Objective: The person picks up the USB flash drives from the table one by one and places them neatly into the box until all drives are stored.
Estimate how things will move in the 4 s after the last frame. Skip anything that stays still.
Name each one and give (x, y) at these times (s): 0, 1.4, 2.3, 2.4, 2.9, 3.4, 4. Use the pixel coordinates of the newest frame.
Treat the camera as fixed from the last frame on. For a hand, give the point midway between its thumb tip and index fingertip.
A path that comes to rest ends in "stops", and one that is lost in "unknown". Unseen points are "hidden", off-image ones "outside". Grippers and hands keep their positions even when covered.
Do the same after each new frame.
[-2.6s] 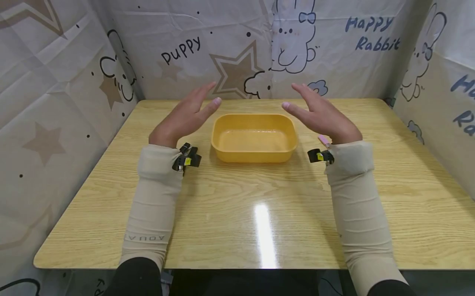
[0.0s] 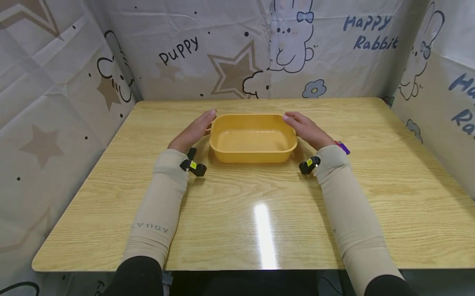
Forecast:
left hand: (212, 112) (213, 124) (215, 127) (215, 128) (213, 129) (213, 128) (189, 128)
right hand: (277, 117) (278, 123) (280, 127) stops

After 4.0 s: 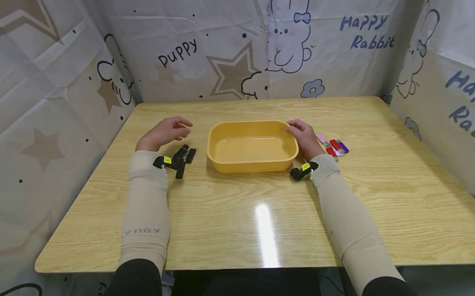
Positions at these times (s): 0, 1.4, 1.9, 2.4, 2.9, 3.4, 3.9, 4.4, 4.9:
black USB flash drive: (181, 151) (182, 150) (182, 150) (183, 143) (191, 130) (201, 124) (211, 123) (218, 125) (226, 134)
left hand: (188, 129) (181, 150) (181, 150) (183, 144) (190, 133) (200, 127) (211, 126) (217, 127) (225, 135)

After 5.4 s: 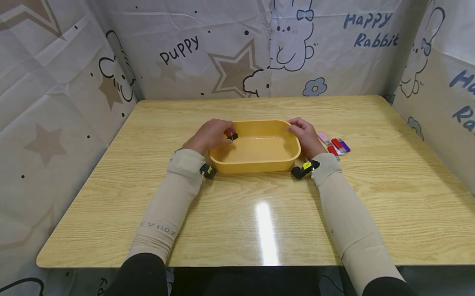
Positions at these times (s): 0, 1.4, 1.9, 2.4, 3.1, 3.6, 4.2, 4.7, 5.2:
left hand: (229, 139) (229, 144) (228, 143) (229, 140) (228, 127) (206, 121) (186, 127) (182, 134) (181, 140)

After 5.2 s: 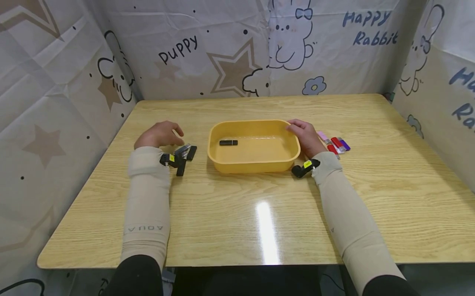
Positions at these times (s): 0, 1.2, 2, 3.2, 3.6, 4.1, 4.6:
gray USB flash drive: (182, 150) (184, 148) (184, 147) (187, 135) (189, 129) (193, 126) (200, 125)
left hand: (180, 140) (182, 148) (182, 149) (184, 137) (187, 133) (190, 130) (199, 128)

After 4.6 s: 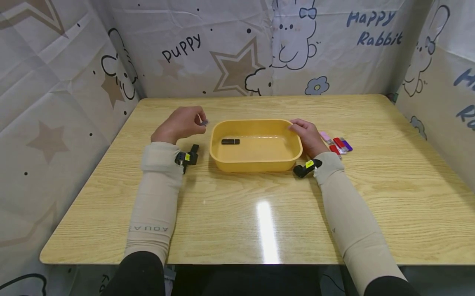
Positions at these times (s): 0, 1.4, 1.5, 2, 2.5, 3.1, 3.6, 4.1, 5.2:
gray USB flash drive: (203, 123) (224, 128) (225, 129) (230, 133) (234, 138) (233, 142) stops
left hand: (201, 127) (221, 132) (223, 132) (229, 135) (231, 141) (231, 146) (231, 148) (229, 147) (227, 144)

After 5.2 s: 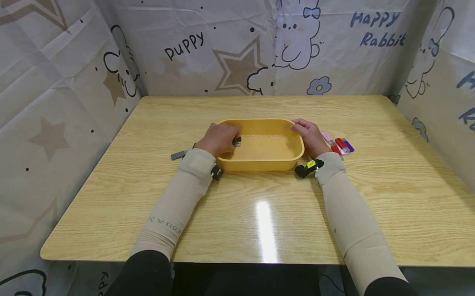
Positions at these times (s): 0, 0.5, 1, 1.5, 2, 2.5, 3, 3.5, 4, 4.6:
left hand: (229, 143) (228, 142) (234, 141) (232, 137) (215, 125) (197, 124) (189, 126) (180, 133) (180, 142) (179, 150)

